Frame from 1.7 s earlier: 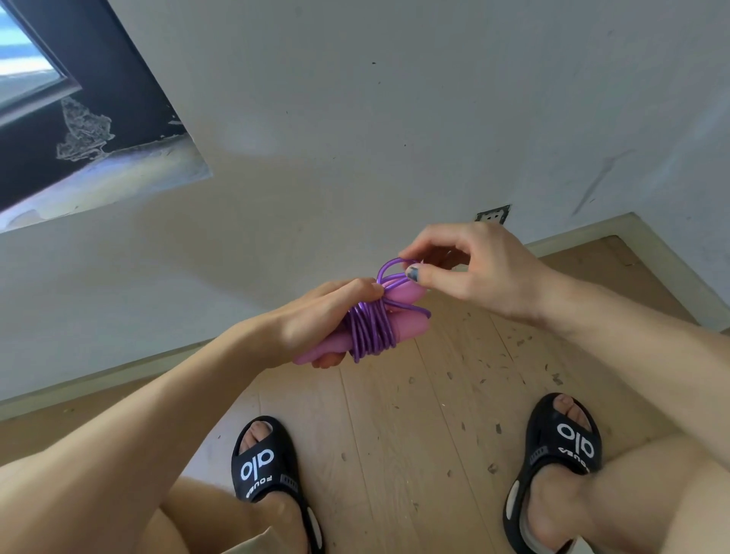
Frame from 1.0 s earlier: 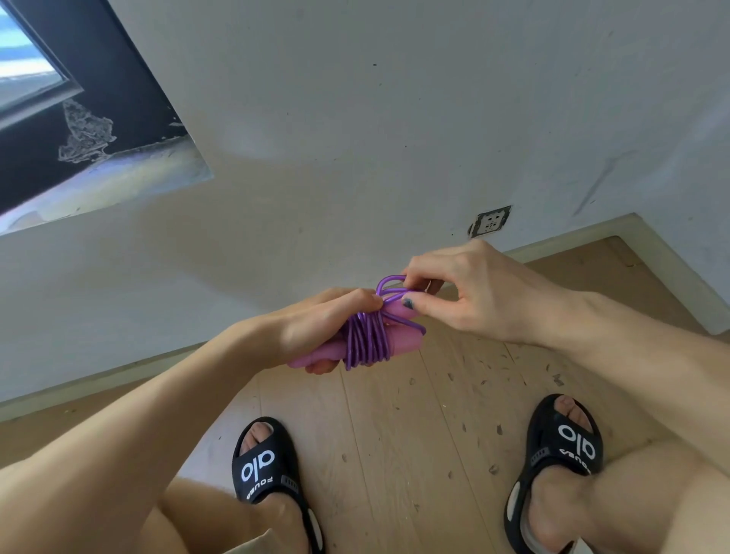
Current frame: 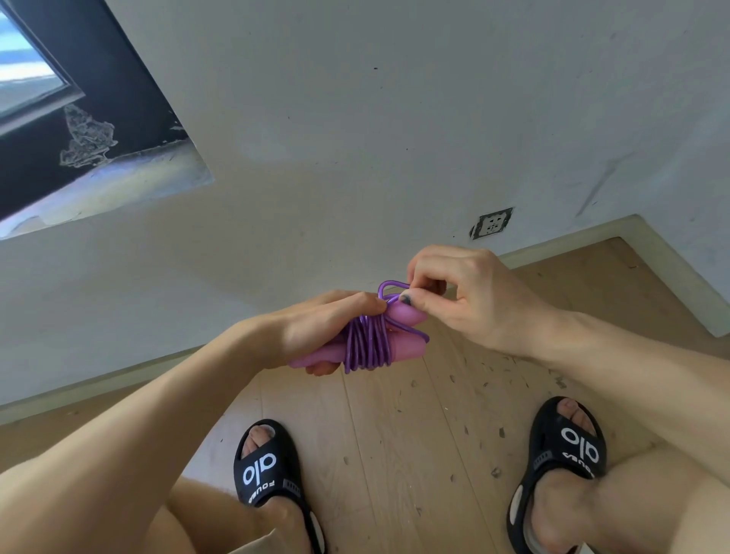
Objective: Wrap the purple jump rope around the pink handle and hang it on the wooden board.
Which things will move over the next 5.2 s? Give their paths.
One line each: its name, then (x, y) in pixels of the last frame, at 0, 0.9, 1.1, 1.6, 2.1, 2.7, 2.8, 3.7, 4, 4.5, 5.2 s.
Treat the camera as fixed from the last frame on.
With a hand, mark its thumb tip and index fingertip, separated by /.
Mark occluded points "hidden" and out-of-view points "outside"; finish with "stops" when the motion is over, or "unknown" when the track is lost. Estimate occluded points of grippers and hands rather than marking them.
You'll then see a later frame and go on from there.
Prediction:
purple jump rope with pink handles: (370, 340) (369, 330) (368, 325) (365, 318) (365, 321) (367, 322) (365, 318) (373, 314) (373, 302) (375, 308) (404, 323)
left hand: (383, 303)/(371, 339) (379, 290)/(373, 338) (377, 286)/(367, 327) (376, 280)/(370, 320) (380, 280)/(376, 341) (385, 275)/(378, 339) (385, 272)/(372, 344) (400, 271)/(397, 317) (395, 326)/(382, 311) (399, 322)/(380, 323) (427, 290)/(424, 287)
right hand: (408, 292)/(426, 302) (405, 276)/(414, 278) (404, 275)/(415, 273) (405, 268)/(413, 272) (406, 267)/(416, 250) (405, 268)/(408, 262) (405, 261)/(404, 254) (408, 273)/(420, 272) (410, 275)/(425, 288) (389, 288)/(425, 307) (397, 241)/(409, 273)

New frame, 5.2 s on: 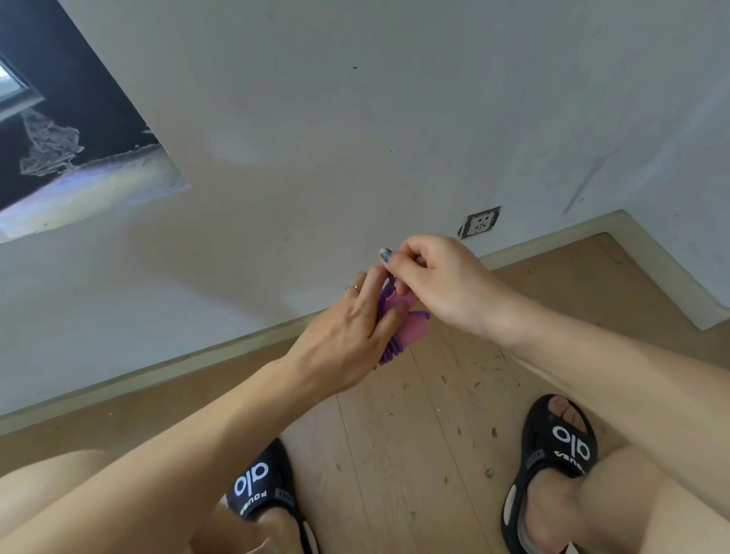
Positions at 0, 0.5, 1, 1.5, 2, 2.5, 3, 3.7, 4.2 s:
purple jump rope with pink handles: (390, 334) (380, 338) (375, 338) (370, 326) (377, 324) (464, 305) (607, 163) hidden hidden
left hand: (414, 300)/(410, 297) (396, 292)/(409, 293) (384, 282)/(393, 267) (384, 282)/(393, 281) (388, 277)/(399, 275) (484, 238)/(478, 231) outside/(648, 2) unknown
right hand: (381, 249)/(394, 281) (389, 239)/(411, 261) (382, 239)/(389, 266) (381, 240)/(382, 267) (398, 219)/(405, 238) (489, 203)/(487, 178) outside unknown

